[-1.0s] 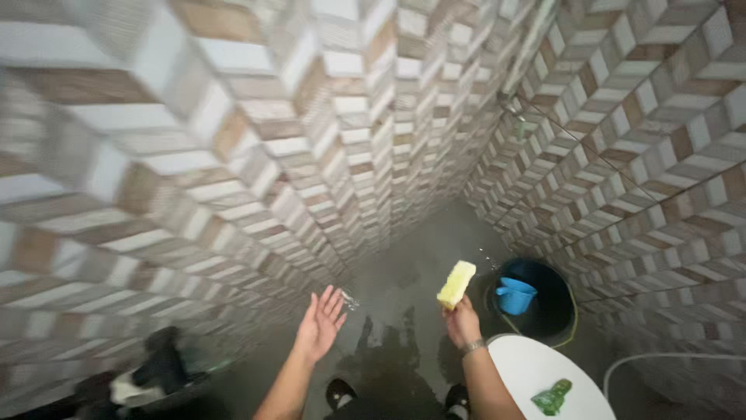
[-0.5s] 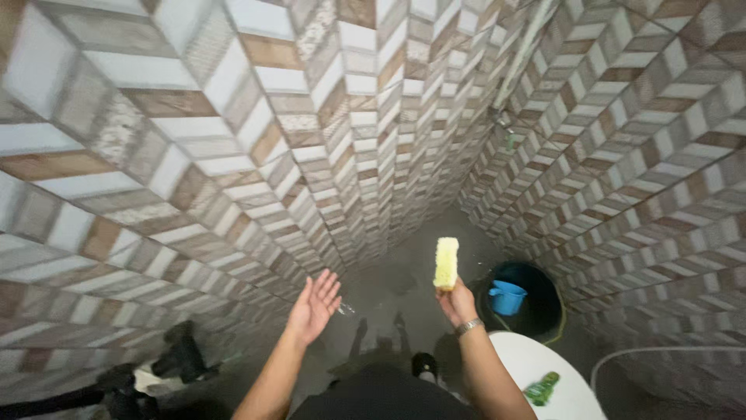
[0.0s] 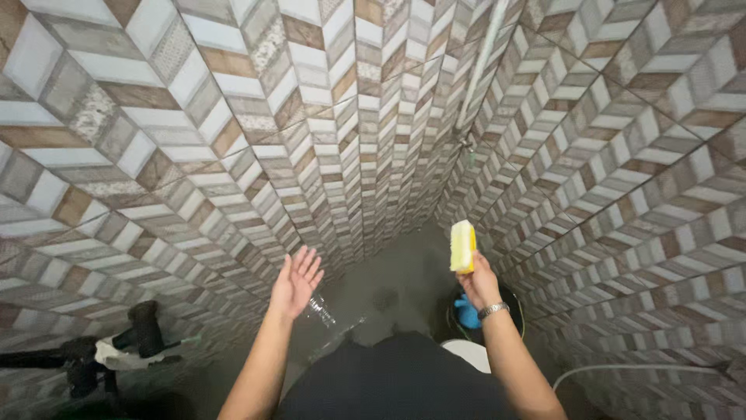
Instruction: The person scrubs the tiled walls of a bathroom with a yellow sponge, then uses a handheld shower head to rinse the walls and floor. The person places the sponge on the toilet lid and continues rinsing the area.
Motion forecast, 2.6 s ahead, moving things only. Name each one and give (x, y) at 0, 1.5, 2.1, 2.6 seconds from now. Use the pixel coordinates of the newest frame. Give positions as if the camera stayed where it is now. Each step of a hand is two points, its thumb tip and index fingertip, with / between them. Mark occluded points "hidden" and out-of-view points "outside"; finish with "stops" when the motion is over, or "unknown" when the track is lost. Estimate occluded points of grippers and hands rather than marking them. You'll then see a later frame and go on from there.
yellow sponge: (463, 246) (371, 281) (368, 296) (377, 287)
left hand: (287, 259)/(307, 249) (360, 266)/(379, 269) (362, 285)/(372, 288) (374, 281)/(380, 281)
right hand: (475, 253)/(465, 253) (407, 305)/(394, 312) (446, 297)/(448, 308) (464, 327)/(469, 333)

